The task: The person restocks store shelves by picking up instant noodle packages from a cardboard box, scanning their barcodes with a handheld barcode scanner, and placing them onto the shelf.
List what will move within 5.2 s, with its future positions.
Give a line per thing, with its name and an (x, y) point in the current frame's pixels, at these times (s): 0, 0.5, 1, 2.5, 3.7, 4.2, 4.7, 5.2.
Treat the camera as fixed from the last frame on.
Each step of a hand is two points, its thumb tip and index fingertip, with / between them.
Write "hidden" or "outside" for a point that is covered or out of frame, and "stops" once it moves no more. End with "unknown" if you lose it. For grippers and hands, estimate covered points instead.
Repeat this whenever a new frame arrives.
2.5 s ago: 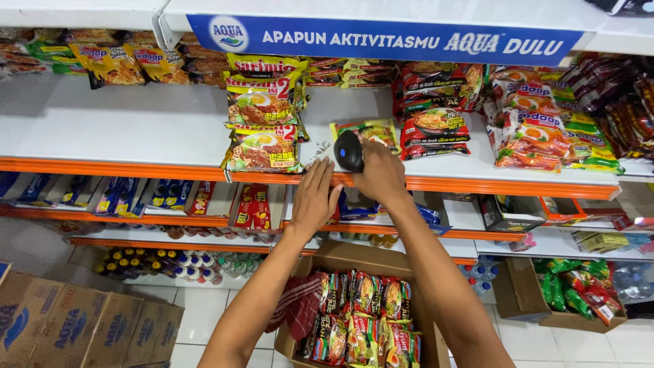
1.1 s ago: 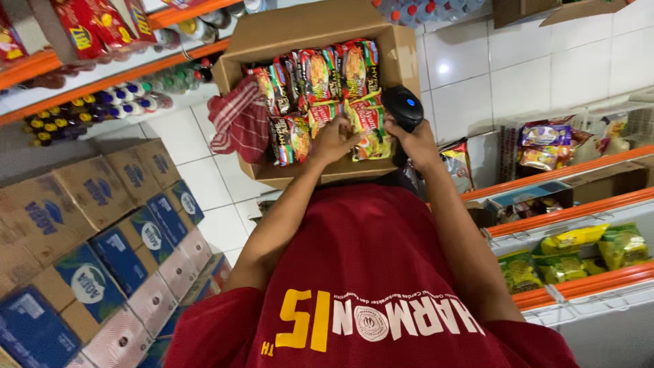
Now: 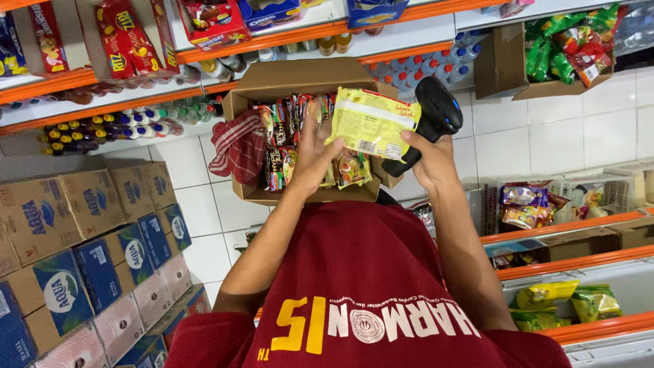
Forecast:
black handheld barcode scanner: (436, 107) (450, 112) (460, 108) (403, 92) outside outside outside (327, 83)
yellow Indomie noodle packet: (373, 123) (376, 108) (374, 95) (340, 94) outside outside outside outside
left hand: (342, 136)/(321, 97) (349, 128)/(355, 112) (353, 119)/(353, 98) (353, 142)/(350, 116) outside outside outside (244, 84)/(237, 77)
right hand: (403, 135)/(418, 103) (417, 132)/(428, 114) (429, 122)/(434, 109) (365, 128)/(380, 102) outside outside outside (308, 97)/(314, 76)

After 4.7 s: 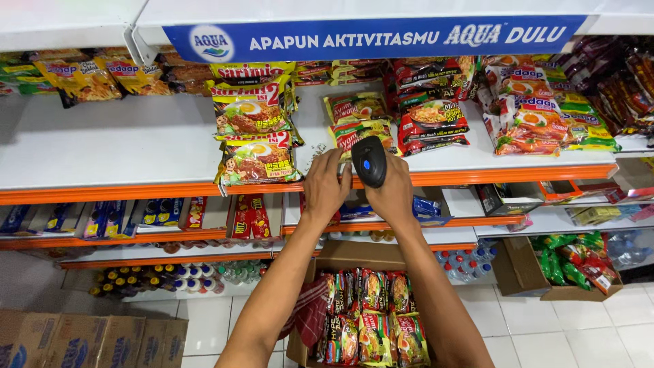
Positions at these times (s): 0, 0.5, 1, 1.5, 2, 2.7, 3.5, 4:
black handheld barcode scanner: (369, 162) (412, 236) (442, 294) (441, 299) (450, 282) (420, 246) (430, 244) (441, 246)
yellow Indomie noodle packet: (363, 138) (370, 124) stops
yellow Indomie noodle packet: (409, 338) (409, 338) (409, 338) (403, 321) (398, 308) (368, 261) (376, 255) (388, 256)
left hand: (347, 165)/(339, 149) (354, 230)/(350, 225) (388, 311)/(385, 300) (408, 312)/(396, 310) (381, 294)/(385, 290) (360, 274)/(361, 268) (372, 266)/(361, 248) (384, 259)/(374, 245)
right hand: (367, 174)/(371, 150) (398, 244)/(402, 230) (429, 300)/(429, 298) (432, 308)/(430, 305) (432, 294)/(435, 279) (399, 267)/(408, 245) (407, 266)/(414, 249) (412, 267)/(424, 241)

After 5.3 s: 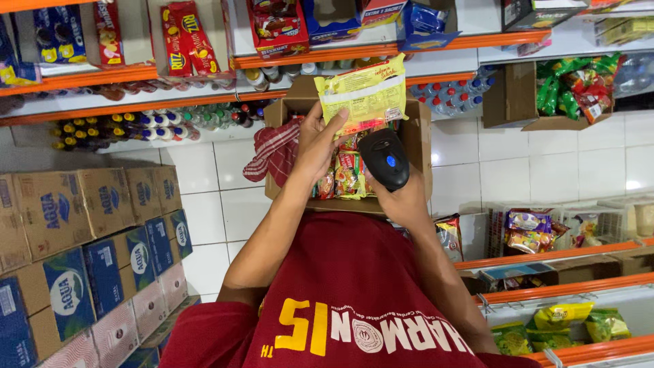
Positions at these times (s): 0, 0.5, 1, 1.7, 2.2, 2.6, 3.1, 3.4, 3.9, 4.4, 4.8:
black handheld barcode scanner: (384, 158) (374, 163) (418, 140) outside outside outside outside (393, 43) (403, 159) (400, 157) (399, 148)
yellow Indomie noodle packet: (363, 96) (367, 96) (370, 105) outside outside outside outside outside stops
yellow Indomie noodle packet: hidden hidden hidden (337, 198) (337, 198) (337, 198) (337, 198) (337, 198) (337, 198) (349, 148) (346, 148)
left hand: (345, 112)/(342, 96) (344, 113)/(344, 94) (350, 161)/(356, 129) outside outside outside outside (301, 25)/outside (338, 170)/(336, 161) (344, 170)/(333, 149) (341, 159)/(333, 147)
right hand: (368, 174)/(373, 167) (357, 175)/(364, 165) (367, 153)/(394, 135) (363, 6)/outside outside (347, 17)/outside (346, 10)/outside (365, 61)/(374, 46) (389, 168)/(392, 169) (389, 165)/(388, 165) (386, 161)/(388, 156)

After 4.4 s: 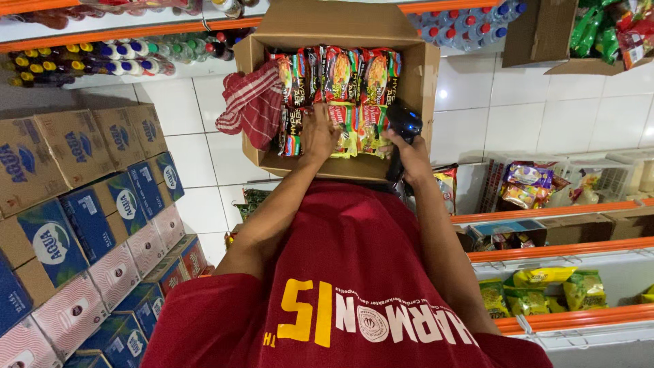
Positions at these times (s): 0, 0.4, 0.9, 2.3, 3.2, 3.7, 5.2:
black handheld barcode scanner: (404, 122) (403, 113) (414, 97) (443, 82) (390, 109) (456, 49) outside
yellow Indomie noodle packet: (342, 130) (338, 138) (295, 164) hidden hidden hidden hidden
left hand: (337, 132)/(326, 107) (334, 122)/(326, 106) (283, 107)/(329, 104) (320, 79)/(315, 37) (328, 70)/(303, 26) (377, 125)/(380, 85) outside
right hand: (390, 132)/(389, 130) (387, 128)/(390, 121) (379, 117)/(394, 93) (407, 99)/(409, 94) (361, 128)/(368, 108) (397, 74)/(420, 34) outside

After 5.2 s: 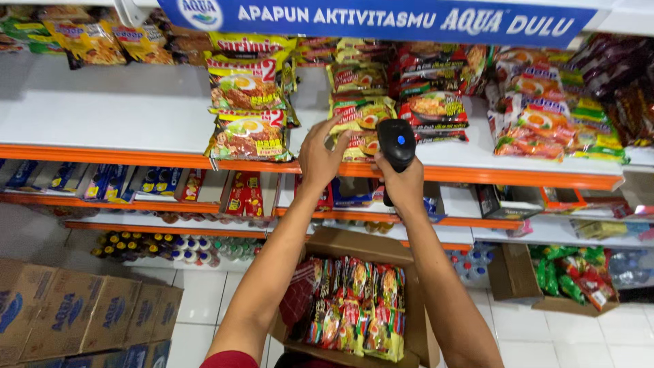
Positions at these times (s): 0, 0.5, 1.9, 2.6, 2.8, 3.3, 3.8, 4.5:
black handheld barcode scanner: (395, 143) (428, 238) (420, 289) (432, 292) (429, 285) (443, 271) (390, 293) (387, 295)
yellow Indomie noodle packet: (384, 332) (384, 332) (375, 290) (362, 267) (364, 263) (374, 255) (374, 244) (371, 240)
left hand: (350, 131)/(340, 115) (363, 244)/(362, 241) (359, 287)/(370, 290) (350, 280)/(353, 267) (351, 277)/(354, 260) (355, 268)/(357, 247) (356, 257)/(355, 239) (354, 254)/(354, 235)
right hand: (377, 156)/(379, 154) (408, 243)/(410, 240) (397, 296)/(405, 286) (399, 294)/(413, 288) (397, 292)/(409, 284) (414, 277)/(425, 267) (373, 309)/(378, 305) (370, 308)/(380, 299)

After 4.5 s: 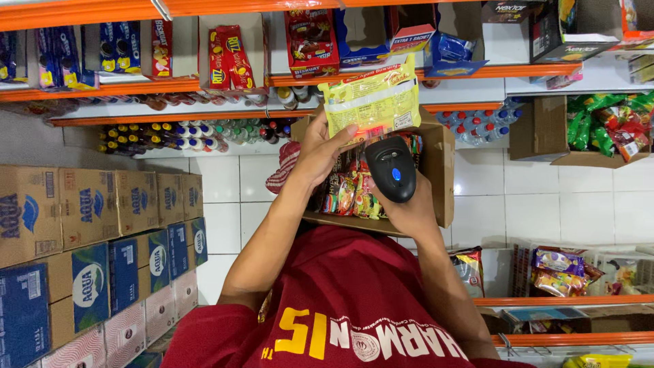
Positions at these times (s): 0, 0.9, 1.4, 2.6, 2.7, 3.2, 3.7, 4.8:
black handheld barcode scanner: (390, 169) (440, 109) outside outside (488, 45) (452, 166) (446, 180) (423, 145)
yellow Indomie noodle packet: (370, 102) (388, 70) outside outside outside hidden hidden hidden
yellow Indomie noodle packet: hidden hidden (370, 212) (370, 212) (370, 212) (378, 175) (381, 184) (360, 146)
left hand: (352, 127)/(351, 105) (387, 150)/(375, 87) (361, 37)/outside outside (347, 44)/(342, 26) (385, 182)/(389, 168) (376, 194)/(379, 174) (346, 158)/(353, 147)
right hand: (371, 184)/(382, 173) (378, 131)/(409, 92) outside (440, 6)/outside (446, 50)/(466, 42) (434, 170)/(434, 174) (428, 184)/(428, 188) (394, 162)/(405, 146)

